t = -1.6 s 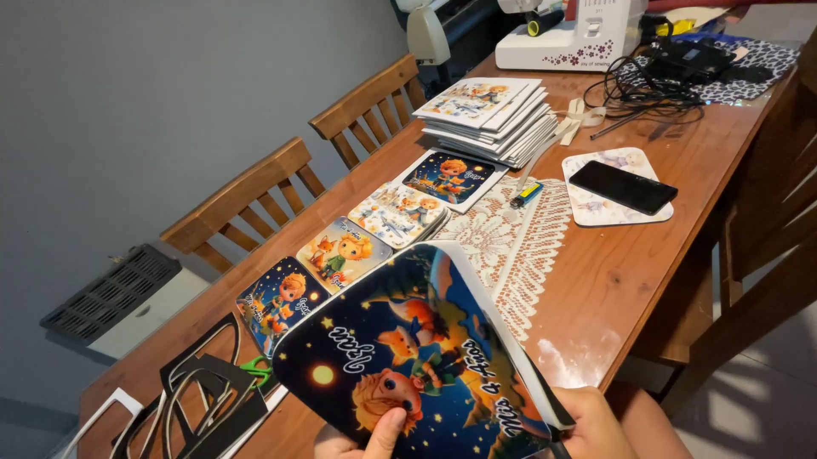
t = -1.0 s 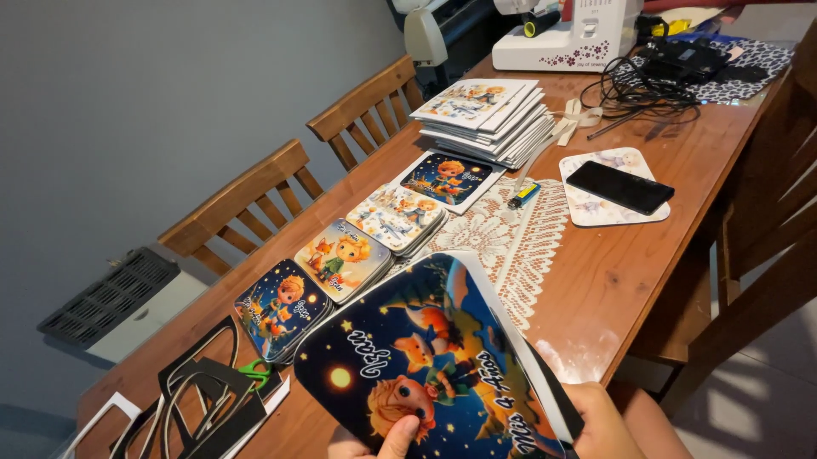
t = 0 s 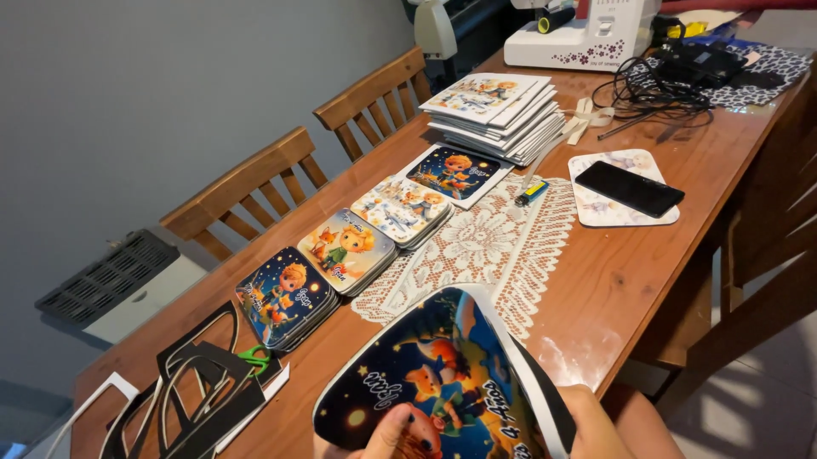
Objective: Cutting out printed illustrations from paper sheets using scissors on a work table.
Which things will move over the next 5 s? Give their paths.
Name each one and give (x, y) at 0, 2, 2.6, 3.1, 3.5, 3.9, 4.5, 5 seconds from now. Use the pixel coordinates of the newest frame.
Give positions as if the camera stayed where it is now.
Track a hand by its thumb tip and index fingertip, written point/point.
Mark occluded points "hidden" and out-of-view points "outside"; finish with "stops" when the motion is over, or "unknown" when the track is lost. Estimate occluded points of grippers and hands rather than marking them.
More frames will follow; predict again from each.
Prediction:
black scissors with red trim: hidden (523, 390) (526, 401) (530, 405) (520, 349) (524, 312) (540, 318) (536, 325)
rounded dark blue illustrated panel: (431, 386) (413, 402) (422, 414) (409, 418) (375, 411) (143, 355) (263, 281) (276, 293)
black and white border offcut: (536, 382) (541, 382) (536, 389) (535, 384) (503, 372) (511, 377) (510, 363) (505, 372)
left hand: (411, 401)/(433, 457) (392, 425)/(384, 388) (395, 434)/(409, 414) (380, 429)/outside (354, 414)/outside (125, 363)/(125, 365) (302, 270)/(301, 276) (460, 381)/(444, 347)
right hand: (497, 428)/(527, 442) (505, 419)/(532, 445) (519, 437)/(539, 420) (525, 437)/(540, 432) (508, 380)/(535, 400) (527, 335)/(518, 362) (527, 348)/(526, 367) (520, 354)/(524, 384)

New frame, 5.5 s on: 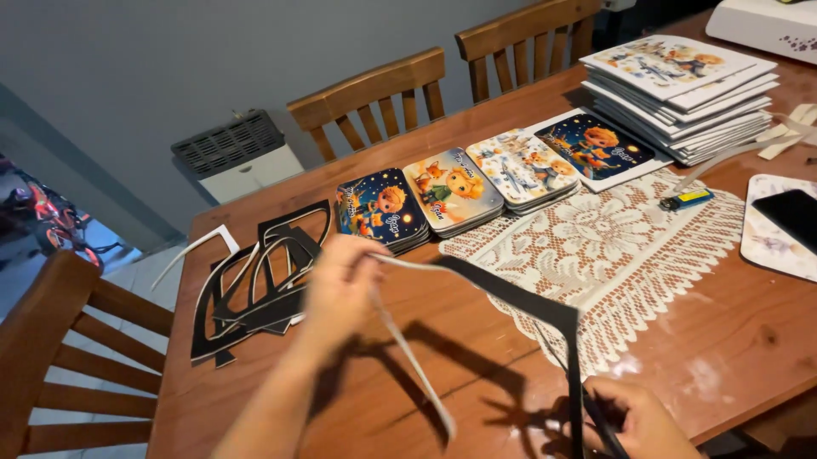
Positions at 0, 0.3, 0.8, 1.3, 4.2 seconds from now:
black scissors with red trim: (582, 395) (579, 383) (587, 381) (598, 374) hidden
black and white border offcut: (479, 312) (282, 254) (274, 281) (274, 281) hidden
night-sky print with white margin: (595, 145) (595, 145) (595, 145) (595, 145) (672, 171)
left hand: (372, 259)/(387, 256) (221, 217)/(230, 207) (309, 216)/(300, 194) (339, 196)/(357, 206) (644, 193)/(655, 182)
right hand: (564, 431)/(565, 416) (563, 424)/(565, 404) (566, 417)/(572, 407) (571, 408)/(580, 404) unknown

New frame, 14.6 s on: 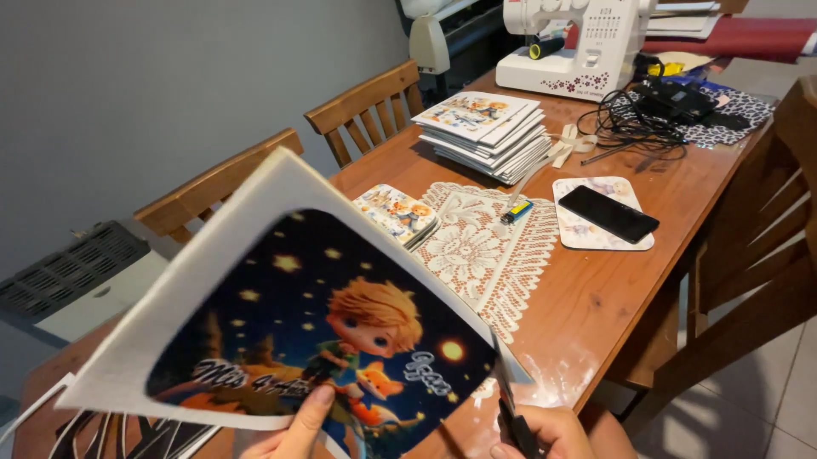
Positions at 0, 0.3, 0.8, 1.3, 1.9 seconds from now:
black scissors with red trim: (509, 408) (509, 405) (498, 412) (506, 422) (514, 428)
night-sky print with white margin: (313, 325) (325, 327) (320, 336) (344, 349) (358, 350)
left hand: (333, 399)/(328, 400) (338, 406)/(323, 392) (307, 389)/(306, 360) (335, 409)/(328, 380) (344, 401)/(339, 355)
right hand: (490, 441)/(517, 454) (489, 446)/(521, 454) (485, 453)/outside (490, 454)/outside (489, 445)/(499, 455)

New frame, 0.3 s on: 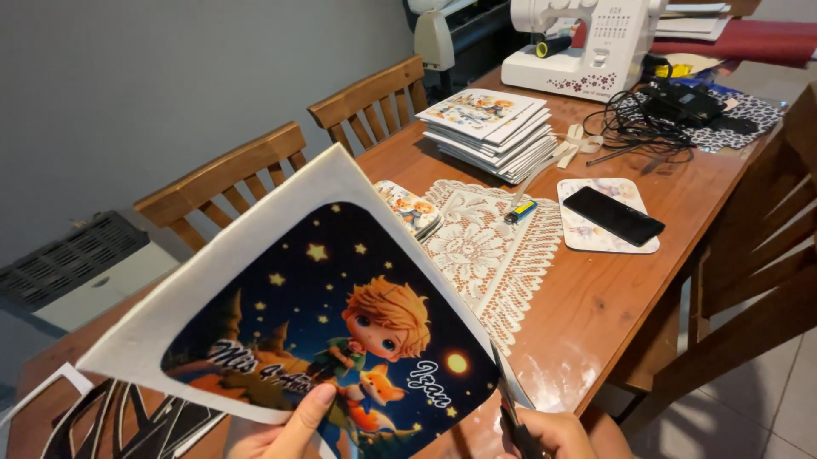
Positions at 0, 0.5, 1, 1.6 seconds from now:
black scissors with red trim: (511, 408) (498, 415) (506, 424) (514, 431)
night-sky print with white margin: (325, 325) (321, 335) (346, 349) (360, 349)
left hand: (338, 405)/(323, 391) (307, 389)/(307, 359) (335, 409)/(328, 380) (345, 401)/(340, 355)
right hand: (489, 449)/(521, 457) (484, 455)/outside (489, 457)/outside (489, 448)/(499, 457)

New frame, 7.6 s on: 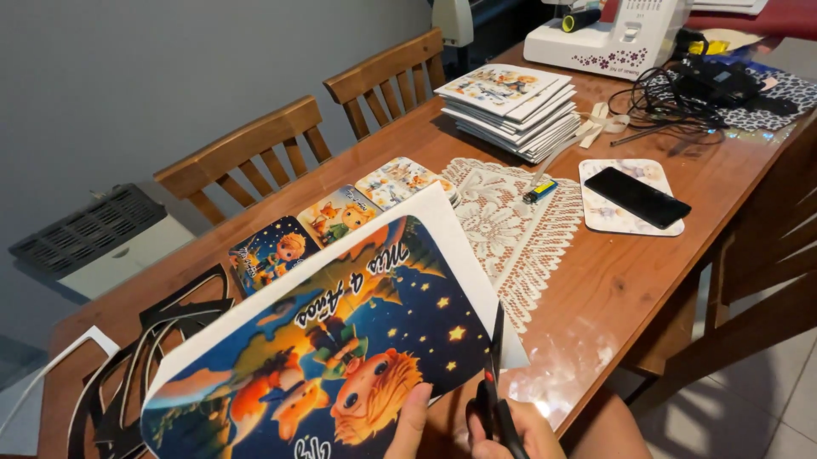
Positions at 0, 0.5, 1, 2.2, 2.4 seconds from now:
black scissors with red trim: (494, 386) (492, 388) (496, 397) (517, 405) (521, 406)
night-sky print with white margin: hidden hidden (333, 343) (359, 354) (362, 356)
right hand: (472, 443)/(481, 445) (469, 437)/(508, 445) (477, 441)/(502, 444) (493, 423)/(501, 433) (497, 421)/(484, 415)

